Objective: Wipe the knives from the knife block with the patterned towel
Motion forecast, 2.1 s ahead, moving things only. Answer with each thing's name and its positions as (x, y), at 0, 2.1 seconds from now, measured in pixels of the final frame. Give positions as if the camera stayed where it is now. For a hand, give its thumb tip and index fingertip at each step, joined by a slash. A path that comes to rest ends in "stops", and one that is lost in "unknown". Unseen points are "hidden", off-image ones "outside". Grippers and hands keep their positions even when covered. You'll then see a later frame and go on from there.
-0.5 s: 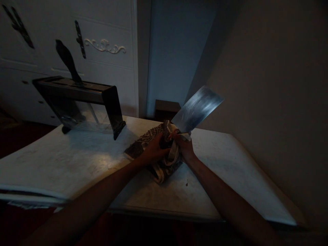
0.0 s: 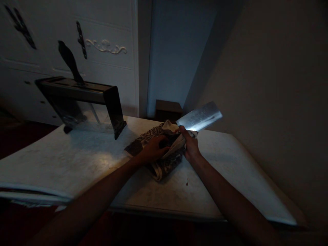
steel cleaver with black handle: (191, 123) (174, 124)
left hand: (169, 148)/(169, 142) (153, 126)/(151, 119)

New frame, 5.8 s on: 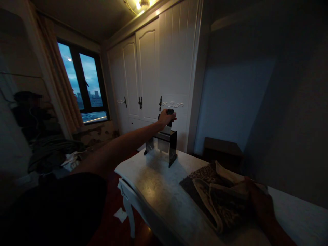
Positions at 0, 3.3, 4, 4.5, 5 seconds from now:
honing steel with black handle: hidden (200, 92) (235, 164) (235, 174) (234, 175)
left hand: (176, 113)/(172, 113) (210, 68)/(205, 69) (211, 158)/(204, 157) (213, 173)/(206, 168) (215, 176)/(209, 172)
right hand: (246, 181)/(244, 183) (243, 179)/(244, 187) (249, 175)/(242, 179) (272, 183)/(242, 173) (276, 185)/(247, 173)

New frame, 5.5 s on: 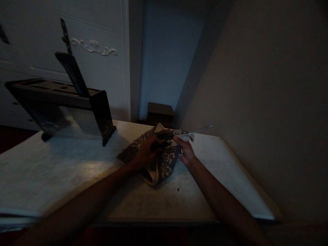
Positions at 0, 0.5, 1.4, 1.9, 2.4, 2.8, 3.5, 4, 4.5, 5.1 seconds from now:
honing steel with black handle: (184, 135) (186, 138) (185, 138) (173, 135) (164, 137) (164, 136) (164, 135) (167, 134) (169, 134) (179, 135)
brown patterned towel: (161, 156) (161, 157) (163, 156) (164, 155) (166, 154) (167, 154) (167, 154) (167, 154) (166, 156) (162, 165)
left hand: (161, 149)/(160, 144) (160, 148)/(161, 143) (158, 145)/(162, 140) (150, 140)/(154, 136) (141, 137)/(143, 134) (144, 136)/(144, 134) (145, 135)/(143, 140) (145, 136)/(144, 141) (149, 137)/(145, 144) (156, 140)/(153, 149)
right hand: (173, 138)/(172, 136) (171, 135)/(170, 137) (181, 130)/(175, 133) unknown

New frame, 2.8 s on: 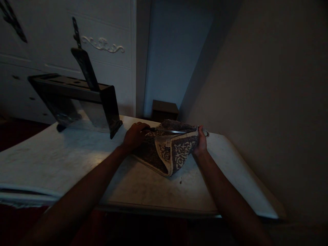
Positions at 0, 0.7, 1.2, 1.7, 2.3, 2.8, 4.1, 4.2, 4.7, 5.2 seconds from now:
honing steel with black handle: (168, 131) (169, 130) (171, 130) (173, 130) (183, 130) (187, 138) (183, 134) (183, 135) (187, 139) (190, 142)
brown patterned towel: (170, 149) (171, 149) (170, 149) (170, 151) (166, 158) stops
left hand: (149, 130)/(149, 129) (150, 130)/(148, 135) (150, 131)/(149, 136) (154, 131)/(149, 138) (161, 135)/(157, 143) (162, 138)/(158, 144) (160, 139)/(159, 137) (160, 139)/(159, 137) (161, 140)/(160, 137) (162, 141)/(160, 139)
right hand: (200, 123)/(189, 126) (200, 124)/(188, 126) (200, 124)/(189, 126) (199, 125)/(184, 127) (177, 142)/(175, 141) (173, 144)/(171, 140) (173, 142)/(170, 139) stops

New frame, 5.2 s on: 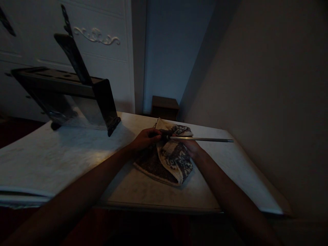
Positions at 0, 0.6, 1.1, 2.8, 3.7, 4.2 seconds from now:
honing steel with black handle: (192, 139) (191, 136) (188, 130) (185, 131) (187, 132) (189, 133)

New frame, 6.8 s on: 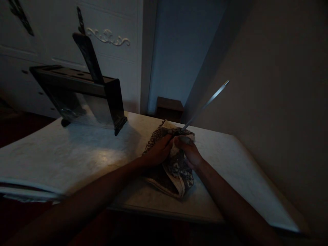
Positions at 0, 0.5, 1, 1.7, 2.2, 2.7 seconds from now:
honing steel with black handle: (196, 115) (202, 124) (199, 126) (197, 124) (194, 126) (191, 128)
left hand: (174, 141)/(174, 144) (165, 129)/(165, 132) (176, 142)/(173, 147) (177, 144)/(172, 138) (172, 137)/(172, 136) (168, 133)/(169, 131)

